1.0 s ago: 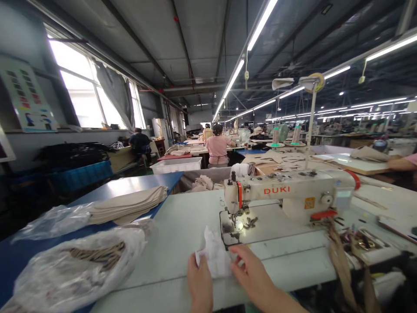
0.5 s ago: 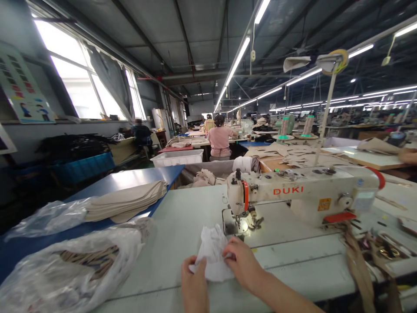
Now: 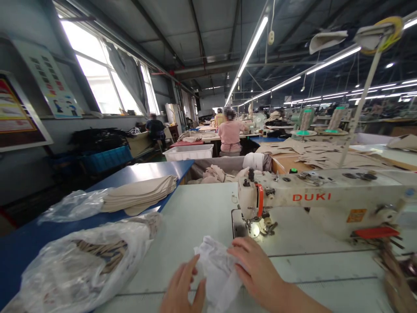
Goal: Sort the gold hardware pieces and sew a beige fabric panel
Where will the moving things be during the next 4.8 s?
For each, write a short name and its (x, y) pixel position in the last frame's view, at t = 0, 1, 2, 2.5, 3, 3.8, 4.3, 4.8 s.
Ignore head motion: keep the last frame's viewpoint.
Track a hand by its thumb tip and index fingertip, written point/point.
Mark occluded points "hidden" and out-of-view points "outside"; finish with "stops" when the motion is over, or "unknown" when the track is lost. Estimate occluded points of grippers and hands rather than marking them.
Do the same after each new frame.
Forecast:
white wrapping cloth: (217, 271) (235, 256) (240, 267) (246, 268) (285, 273) (305, 226) (312, 234) (317, 240)
right hand: (238, 264)/(225, 254) (278, 273)/(272, 281) (284, 265)/(280, 260) (275, 241)/(281, 250) (294, 228)/(298, 237) (330, 263)/(306, 239) (355, 249)/(337, 247) unknown

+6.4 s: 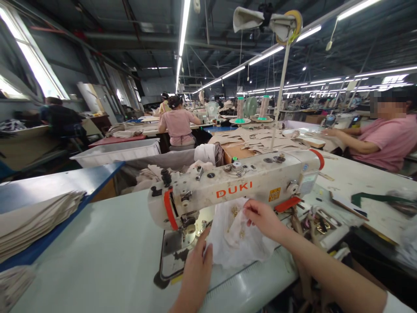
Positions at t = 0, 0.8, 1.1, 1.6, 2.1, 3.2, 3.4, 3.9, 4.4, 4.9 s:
white wrapping cloth: (238, 235) (237, 235) (237, 235) (238, 235) (241, 232) (247, 237) (246, 235) (246, 232) stops
pile of gold hardware pieces: (236, 224) (230, 227) (229, 228) (228, 226) (228, 224) (232, 224) (235, 224) (234, 227) stops
left hand: (207, 245)/(209, 229) (209, 247)/(216, 235) (209, 248)/(215, 235) (208, 248)/(214, 237) (209, 249)/(214, 237) (232, 233)/(236, 222) (229, 228)/(235, 228) (226, 227)/(233, 227) (214, 221)/(216, 221) (217, 221)/(222, 217)
right hand: (244, 211)/(246, 216) (243, 204)/(242, 205) (251, 202)/(253, 205) (262, 200)/(263, 204) (269, 190)/(269, 195) (245, 202)/(242, 206) (249, 200)/(246, 203) (257, 194)/(254, 195) (271, 193)/(269, 192) (267, 197)/(265, 197)

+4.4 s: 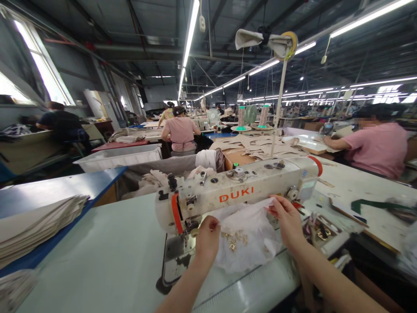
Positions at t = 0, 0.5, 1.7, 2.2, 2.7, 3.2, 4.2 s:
white wrapping cloth: (245, 237) (247, 235) (244, 236) (240, 239) (238, 239) stops
pile of gold hardware pieces: (234, 237) (235, 233) (236, 225) (235, 227) stops
left hand: (216, 225)/(219, 225) (220, 225)/(224, 221) (230, 236)/(227, 249) (224, 265)/(227, 258) (223, 268)/(226, 258) (223, 268)/(227, 260) (230, 279)/(243, 279)
right hand: (271, 198)/(269, 197) (268, 201)/(266, 202) (268, 246)/(264, 249) (272, 249)/(267, 251) (270, 244)/(264, 244) (270, 249)/(264, 249) (244, 237)/(241, 240)

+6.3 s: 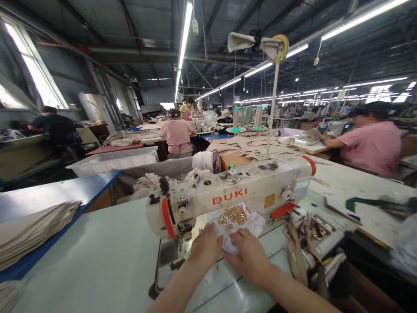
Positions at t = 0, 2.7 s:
left hand: (219, 237)/(216, 227) (218, 205)/(215, 204)
right hand: (228, 255)/(229, 243) (243, 282)/(235, 251)

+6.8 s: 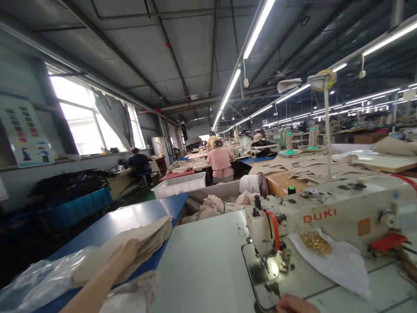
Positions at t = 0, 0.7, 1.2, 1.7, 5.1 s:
beige fabric panel: (127, 246) outside outside outside outside

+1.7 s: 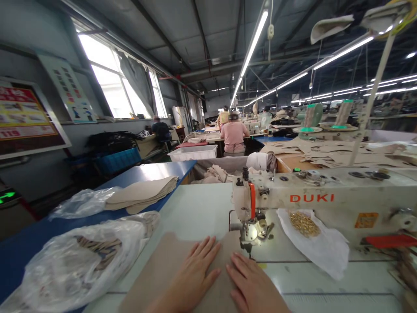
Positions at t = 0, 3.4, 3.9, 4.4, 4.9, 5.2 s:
beige fabric panel: (182, 274) (188, 268) stops
small beige fabric strip: hidden hidden (232, 250) (230, 245) (226, 248) (227, 244)
small gold ring: hidden (286, 225) (239, 250) (236, 245) (228, 247) (230, 243)
right hand: (230, 295)/(225, 268) (285, 225)/(283, 226) (239, 252)/(236, 249) (235, 245)/(233, 244) (229, 248)/(231, 247) (229, 243)/(232, 243)

